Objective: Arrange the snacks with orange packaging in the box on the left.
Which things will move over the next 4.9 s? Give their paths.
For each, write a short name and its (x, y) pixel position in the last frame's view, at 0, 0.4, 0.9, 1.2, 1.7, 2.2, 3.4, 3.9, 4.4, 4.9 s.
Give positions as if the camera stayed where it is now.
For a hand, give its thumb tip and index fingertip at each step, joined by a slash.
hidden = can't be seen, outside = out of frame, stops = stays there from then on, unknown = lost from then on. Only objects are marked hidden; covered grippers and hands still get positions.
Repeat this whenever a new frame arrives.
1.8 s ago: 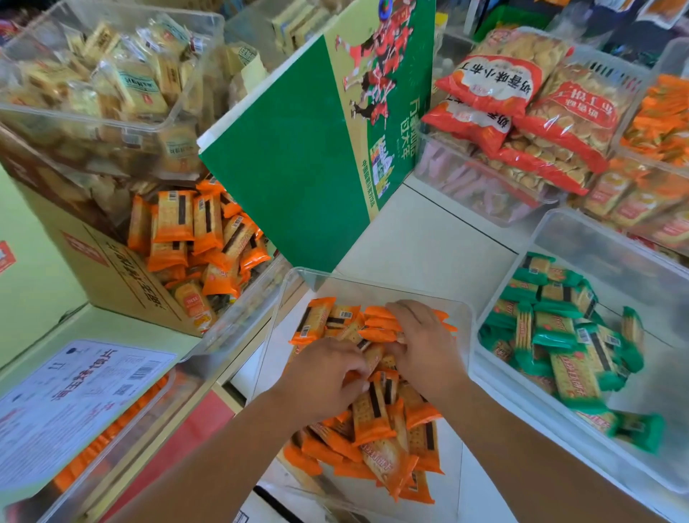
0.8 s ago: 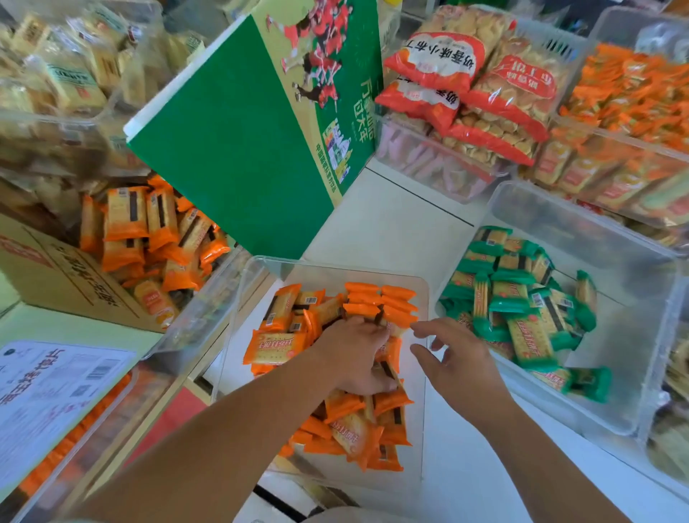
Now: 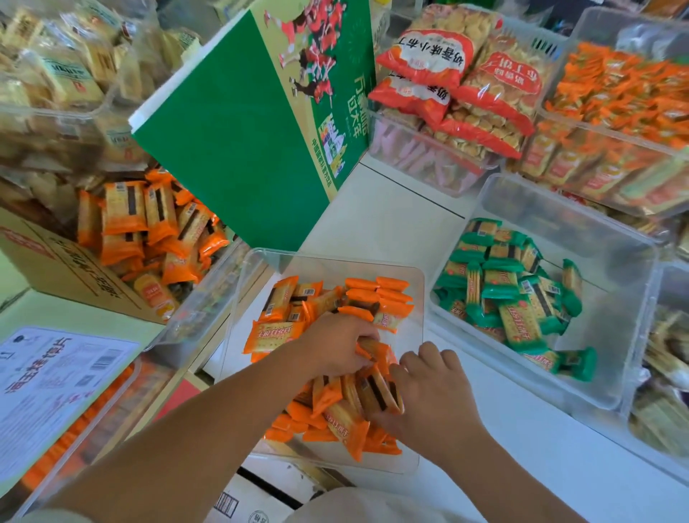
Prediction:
orange cracker packet: (347, 426) (347, 426) (347, 426) (347, 426) (347, 426) (347, 426) (347, 426) (347, 426) (347, 426) (333, 435)
orange cracker packet: (379, 390) (367, 389) (386, 340) (385, 323) (363, 315) hidden hidden hidden hidden hidden
orange cracker packet: (326, 390) (326, 390) (326, 390) (326, 390) (326, 390) (326, 390) (427, 339) (395, 332) (381, 335) (377, 339)
left hand: (372, 361)/(376, 348) (350, 346)/(360, 324) (354, 335)/(361, 316) (348, 316)/(356, 301) (337, 337)/(335, 319) (368, 345)/(372, 332) (377, 375)/(365, 354) (393, 400)/(384, 348) (371, 400)/(369, 360) (355, 402)/(362, 366)
right hand: (371, 413)/(405, 392) (374, 433)/(375, 417) (389, 348)/(396, 341) (406, 338)/(404, 327) (368, 326)/(380, 309) (375, 360)/(374, 333) (419, 341)/(432, 328) (387, 338)/(389, 312) (381, 328)/(393, 308) (375, 344)/(375, 334)

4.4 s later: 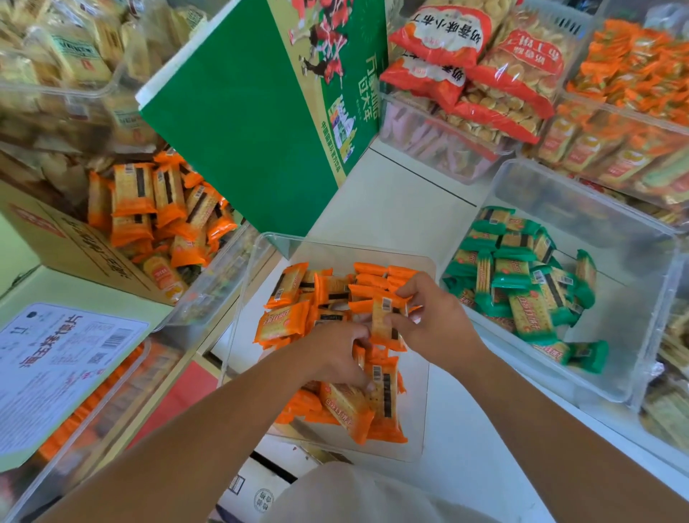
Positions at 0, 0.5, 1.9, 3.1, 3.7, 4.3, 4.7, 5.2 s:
orange cracker packet: (383, 394) (383, 394) (383, 394) (383, 394) (389, 382) (382, 390) (390, 369) (383, 375)
left hand: (377, 386)/(375, 346) (360, 387)/(368, 352) (359, 357)/(369, 348) (360, 349)/(373, 338) (390, 384)/(391, 352) (378, 399)/(389, 355) (380, 400)/(370, 372) (363, 399)/(359, 385)
right hand: (388, 315)/(401, 295) (382, 331)/(382, 321) (403, 339)/(405, 334) (399, 358)/(399, 350) (402, 362)/(397, 351) (386, 369)/(387, 336) (384, 383)/(383, 343) (385, 382)/(381, 341)

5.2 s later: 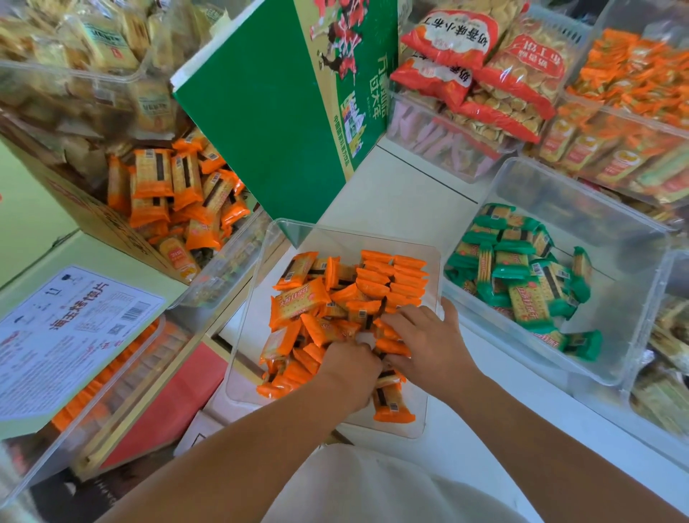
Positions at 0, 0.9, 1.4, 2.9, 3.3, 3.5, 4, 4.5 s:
orange cracker packet: (392, 403) (396, 408) (392, 388) (395, 335) (360, 322) (366, 331) hidden hidden
left hand: (366, 381)/(363, 368) (396, 409)/(393, 395) (364, 365)/(374, 371) (329, 339)/(343, 318) (298, 324)/(309, 300) (349, 352)/(357, 351) (387, 373)/(374, 368) (376, 394)/(369, 378)
right hand: (389, 363)/(386, 324) (392, 374)/(389, 361) (376, 399)/(380, 370) (391, 351)/(389, 321) (368, 338)/(359, 305) (371, 344)/(364, 307) (393, 381)/(395, 347) (401, 363)/(400, 342)

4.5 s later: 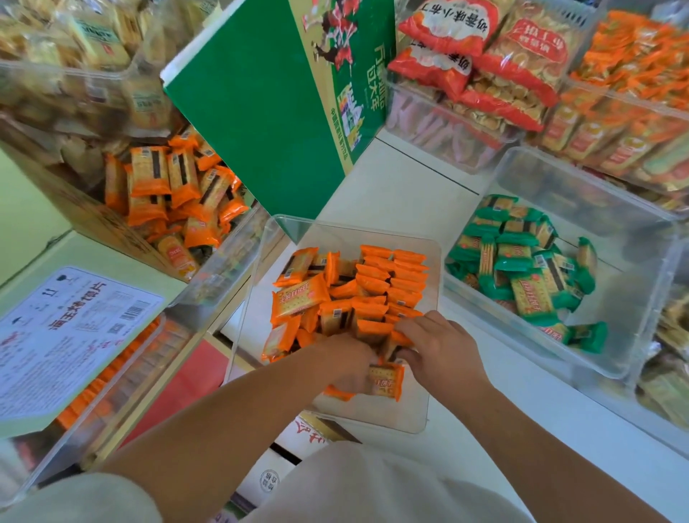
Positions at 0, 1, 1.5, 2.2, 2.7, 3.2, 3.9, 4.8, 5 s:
orange cracker packet: (383, 381) (382, 383) (373, 389) (378, 380) (386, 359) (397, 384) (380, 388) (399, 386) (401, 380)
left hand: (377, 389)/(370, 373) (341, 379)/(347, 353) (327, 387)/(332, 354) (328, 376)/(342, 346) (362, 399)/(380, 365) (396, 402)/(403, 369) (371, 385)/(371, 378) (403, 407)/(402, 392) (404, 398)/(395, 354)
right hand: (402, 358)/(401, 336) (389, 384)/(392, 360) (375, 386)/(374, 365) (385, 388)/(378, 362) (384, 376)/(385, 348) (385, 407)/(379, 366) (376, 398)/(381, 382) (400, 397)/(385, 367) (414, 376)/(413, 339)

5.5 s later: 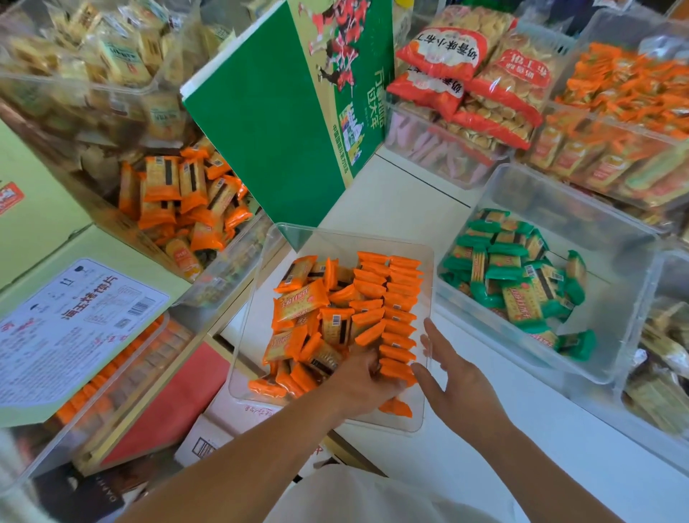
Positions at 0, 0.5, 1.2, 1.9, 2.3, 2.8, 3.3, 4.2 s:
orange cracker packet: (300, 303) (300, 303) hidden hidden (313, 313) (310, 294) (298, 296) (298, 296)
left hand: (411, 376)/(407, 368) (408, 368)/(406, 365) (334, 320)/(348, 299) (346, 320)/(348, 288) (314, 313)/(320, 296) (303, 292)/(303, 268) (349, 355)/(338, 346) (355, 352)/(347, 348)
right hand: (413, 367)/(428, 316) (415, 370)/(427, 320) (368, 352)/(373, 301) (363, 347)/(361, 293) (364, 341)/(363, 294) (361, 342)/(359, 293) (361, 338)/(363, 295) (358, 351)/(357, 316)

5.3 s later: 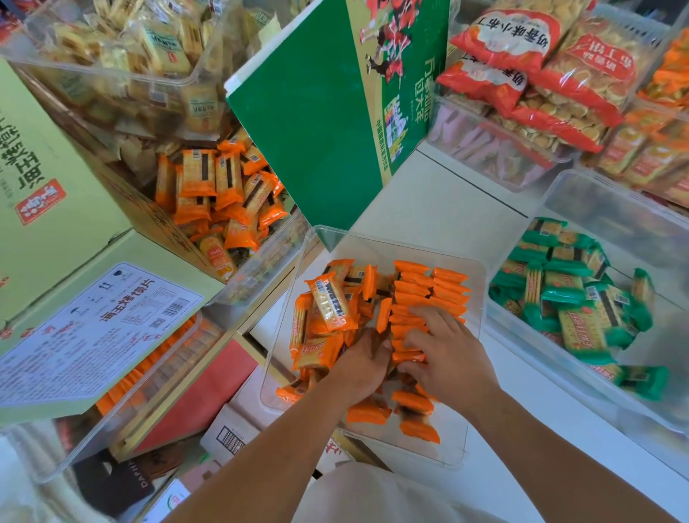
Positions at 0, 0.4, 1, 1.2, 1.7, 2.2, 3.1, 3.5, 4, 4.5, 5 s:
orange cracker packet: (368, 413) (368, 413) (368, 413) (368, 413) (368, 413) (368, 413) (368, 413) (368, 413) (368, 424) (386, 410) (387, 403)
orange cracker packet: hidden (381, 352) (360, 367) (373, 388) (388, 371) stops
left hand: (390, 338)/(380, 324) (382, 358)/(384, 344) (356, 375)/(360, 364) (368, 387)/(379, 380) (390, 377)/(374, 366) (370, 388)/(368, 387) (398, 370)/(388, 354) (386, 363)/(380, 388) (393, 432)/(359, 427) (381, 410)/(382, 406) (376, 376)/(375, 384)
right hand: (400, 370)/(409, 356) (397, 373)/(412, 356) (397, 365)/(394, 306) (396, 365)/(401, 307) (414, 399)/(424, 380) (401, 384)/(399, 366) (398, 383)/(404, 371) (407, 393)/(412, 371) (421, 396)/(416, 379) (413, 411)/(406, 396) (419, 371)/(424, 371)

